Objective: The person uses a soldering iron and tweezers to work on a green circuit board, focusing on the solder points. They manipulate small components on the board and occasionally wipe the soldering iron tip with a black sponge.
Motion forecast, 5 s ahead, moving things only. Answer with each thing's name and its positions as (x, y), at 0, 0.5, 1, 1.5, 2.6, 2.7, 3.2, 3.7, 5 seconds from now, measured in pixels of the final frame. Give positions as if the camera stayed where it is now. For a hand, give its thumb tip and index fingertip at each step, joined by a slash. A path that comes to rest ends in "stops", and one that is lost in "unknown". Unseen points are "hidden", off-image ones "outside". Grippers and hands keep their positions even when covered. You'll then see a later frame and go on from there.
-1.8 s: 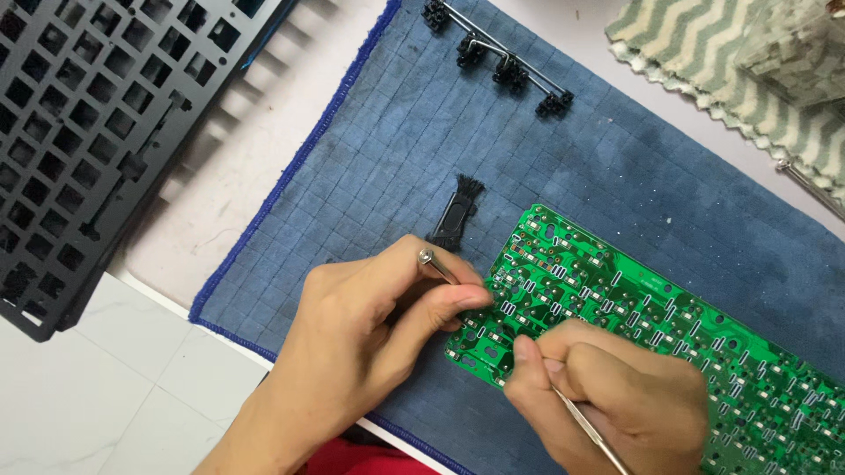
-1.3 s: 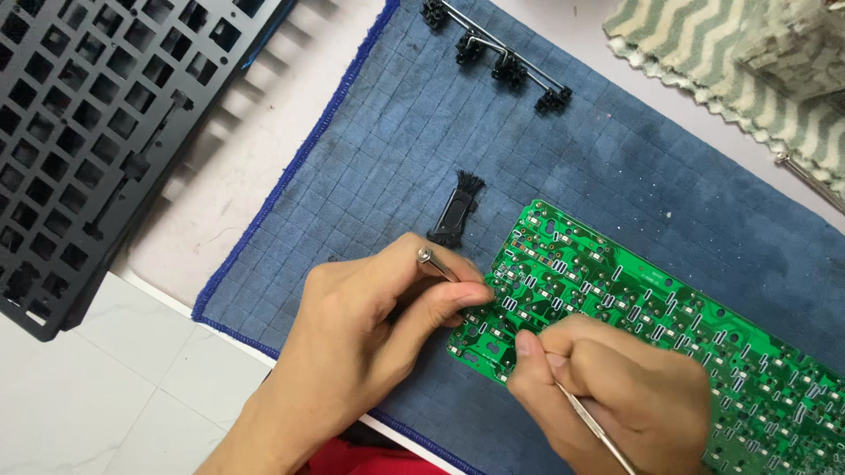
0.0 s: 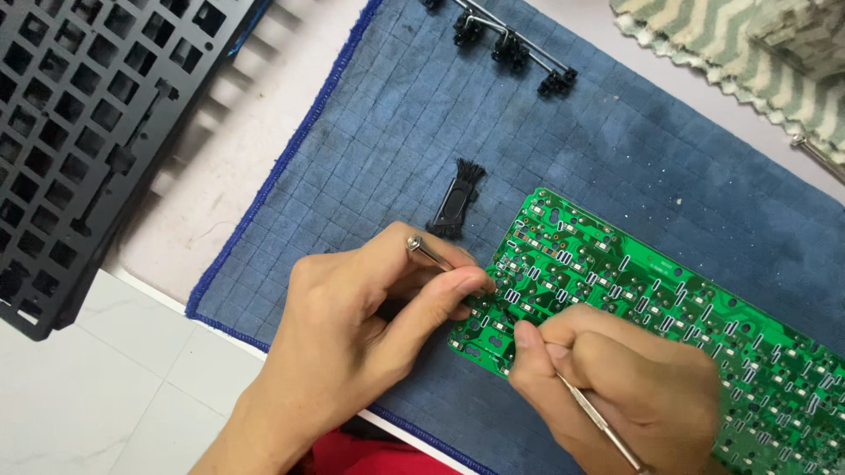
silver precision screwdriver: (442, 263) (444, 263) (446, 264) (446, 264) (445, 281) stops
silver precision screwdriver: (581, 400) (580, 401) (582, 403) (588, 401) (621, 405) (605, 405) (586, 411) (583, 408) (578, 410)
left hand: (472, 284)/(469, 283) (472, 283)/(467, 286) (472, 283)/(469, 283) (474, 286)/(473, 282) (477, 303)/(480, 302) (480, 303)/(483, 302) (478, 299)/(481, 295) stops
right hand: (516, 327)/(579, 391) (517, 328)/(584, 396) (517, 331)/(568, 388) (515, 331)/(598, 394) (549, 358)/(604, 399) (537, 353)/(600, 400) (524, 342)/(588, 401) (526, 343)/(599, 406) (525, 349)/(595, 406)

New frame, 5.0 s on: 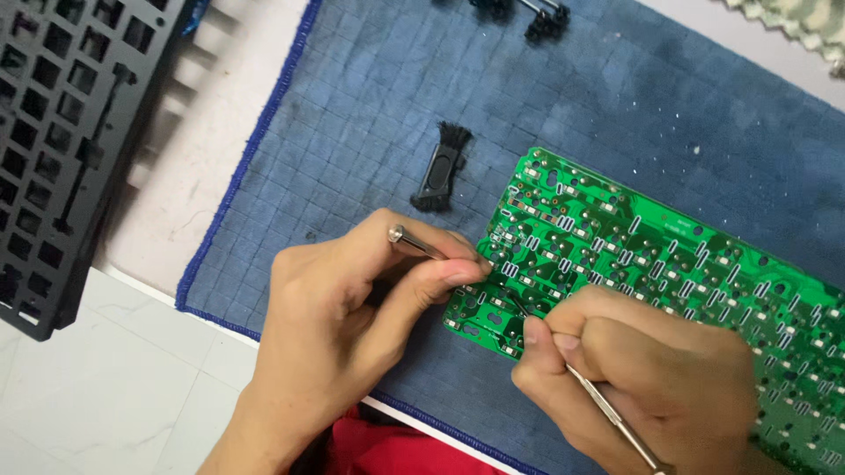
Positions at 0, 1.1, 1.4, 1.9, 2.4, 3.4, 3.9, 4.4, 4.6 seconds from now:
silver precision screwdriver: (588, 388) (589, 383) (591, 385) (593, 382) (623, 392) (593, 386) stops
left hand: (464, 268)/(468, 262) (470, 260)/(469, 261) (470, 262)/(467, 260) (470, 262)/(467, 261) (468, 267)/(470, 265) (457, 291)/(456, 288) (452, 287)/(452, 287) stops
right hand: (528, 325)/(606, 382) (526, 322)/(609, 386) (529, 322)/(607, 383) (529, 323)/(618, 384) (546, 334)/(615, 388) (518, 331)/(624, 385) (509, 330)/(613, 394) stops

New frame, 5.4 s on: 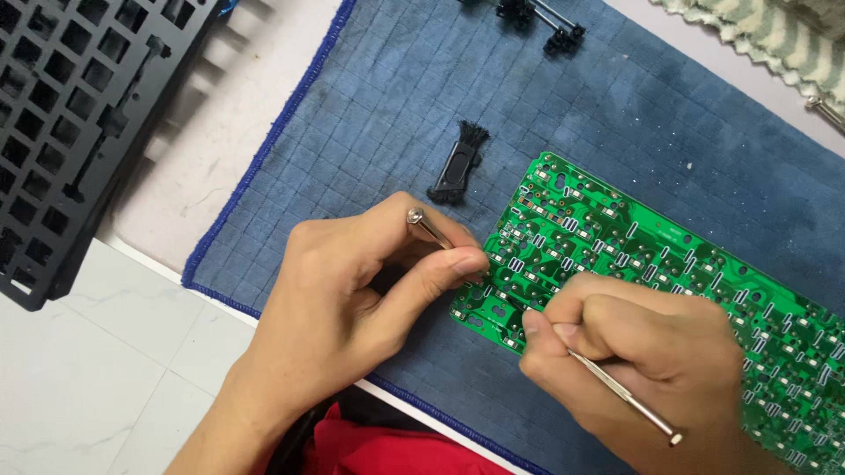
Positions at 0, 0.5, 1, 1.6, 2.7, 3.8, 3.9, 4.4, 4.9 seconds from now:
silver precision screwdriver: (444, 243) (444, 240) (429, 229) (385, 220) (387, 218) (426, 218) (430, 218) (428, 214) (435, 239)
silver precision screwdriver: (594, 368) (599, 371) outside (532, 179) (631, 403) (652, 410) (657, 447) (776, 404) outside
small black brush: (458, 164) (458, 164) (458, 164) (461, 179) (531, 293) (547, 310) (528, 342) (618, 275) (677, 138)
left hand: (476, 260)/(471, 266) (476, 258)/(471, 263) (465, 242)/(468, 250) (389, 197)/(418, 231) (389, 203)/(428, 203) (425, 224)/(442, 194) (429, 223)/(446, 199) (428, 218)/(444, 195) (445, 243)/(462, 236)
right hand: (526, 319)/(619, 368) (535, 320)/(629, 368) (812, 237)/(691, 245) (467, 195)/(494, 205) (528, 319)/(625, 450) (561, 334)/(637, 438) (520, 377)/outside (627, 304)/(741, 418) outside

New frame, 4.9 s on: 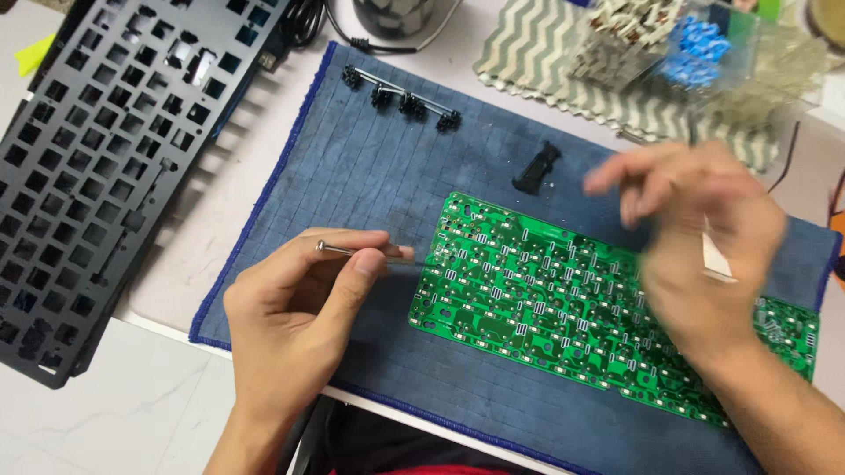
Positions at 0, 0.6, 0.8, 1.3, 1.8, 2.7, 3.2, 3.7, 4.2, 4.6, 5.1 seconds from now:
silver precision screwdriver: (370, 255) (411, 268) (405, 263) (403, 264) (400, 265) (402, 265) (398, 262) (402, 264) stops
silver precision screwdriver: (708, 231) (557, 332) (539, 343) (517, 347) (555, 310) (525, 343) stops
left hand: (377, 256)/(388, 250) (423, 269)/(428, 276) (417, 263)/(426, 270) (417, 264)/(424, 267) (416, 266)/(420, 273) (417, 269)/(421, 272) (415, 263)/(420, 264) (420, 262)/(425, 263) (422, 262)/(417, 278) stops
right hand: (689, 175)/(639, 212) (500, 317)/(527, 310) (481, 318)/(529, 335) (476, 318)/(505, 327) (514, 309)/(537, 299) (483, 315)/(526, 336) (487, 312)/(529, 348) (485, 314)/(531, 348) (484, 312)/(542, 344) (489, 314)/(523, 347) (487, 312)/(529, 348)

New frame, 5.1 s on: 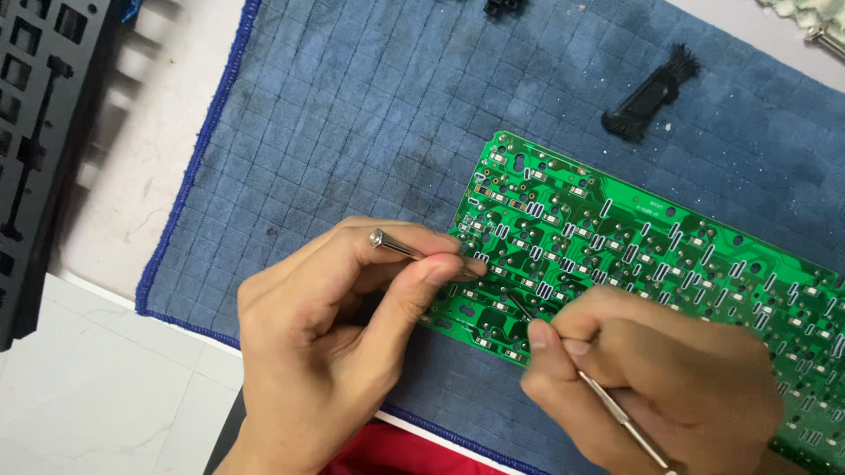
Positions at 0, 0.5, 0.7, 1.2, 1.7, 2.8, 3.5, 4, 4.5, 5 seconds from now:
silver precision screwdriver: (419, 256) (420, 258) (421, 258) (419, 257) (421, 259) (429, 266) (431, 262) (412, 269) stops
left hand: (451, 259)/(440, 283) (449, 260)/(436, 288) (451, 259)/(443, 284) (448, 260)/(440, 285) (449, 260)/(444, 283) (452, 273)/(458, 272) (455, 265)/(461, 271) (435, 283)/(428, 291) stops
right hand: (536, 316)/(594, 389) (535, 318)/(600, 387) (536, 318)/(602, 393) (541, 321)/(592, 386) (543, 323)/(592, 382) (537, 331)/(613, 408) (541, 336)/(597, 402) (523, 335)/(597, 397) (520, 336)/(612, 398) (511, 339)/(608, 388)

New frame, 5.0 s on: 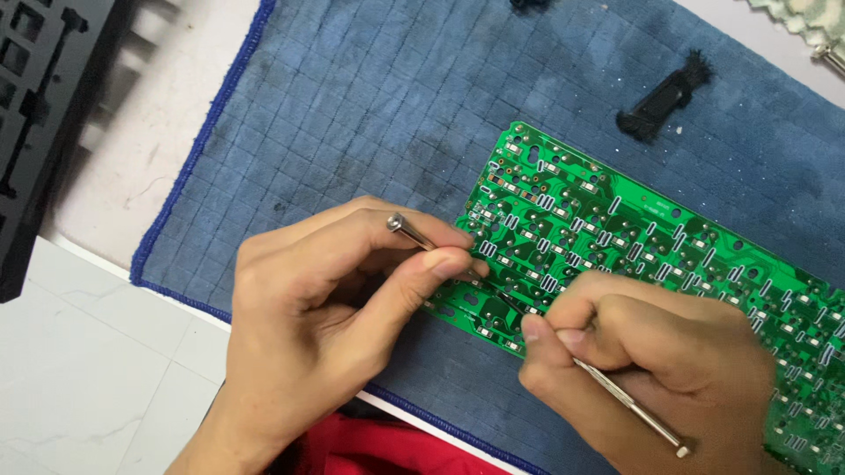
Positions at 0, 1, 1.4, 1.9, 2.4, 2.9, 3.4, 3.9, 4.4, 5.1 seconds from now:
silver precision screwdriver: (432, 247) (437, 246) (437, 243) (434, 239) (463, 251) (525, 240) (511, 230) (510, 220) stops
silver precision screwdriver: (594, 373) (604, 379) (604, 372) (619, 379) (683, 386) (640, 393) (629, 388) (622, 387) (625, 387) (630, 388)
left hand: (458, 256)/(449, 272) (465, 251)/(464, 260) (463, 245)/(441, 276) (460, 242)/(460, 251) (490, 259)/(496, 269) (547, 235)/(543, 254) (529, 229)/(530, 240) (531, 225)/(527, 243) (530, 225)/(526, 243) (529, 226)/(519, 250)
right hand: (519, 325)/(615, 374) (534, 337)/(639, 385) (539, 325)/(644, 379) (545, 326)/(662, 386) (606, 333)/(702, 406) (576, 328)/(649, 404) (563, 327)/(627, 386) (560, 328)/(658, 394) (561, 324)/(649, 396) (562, 321)/(665, 400)

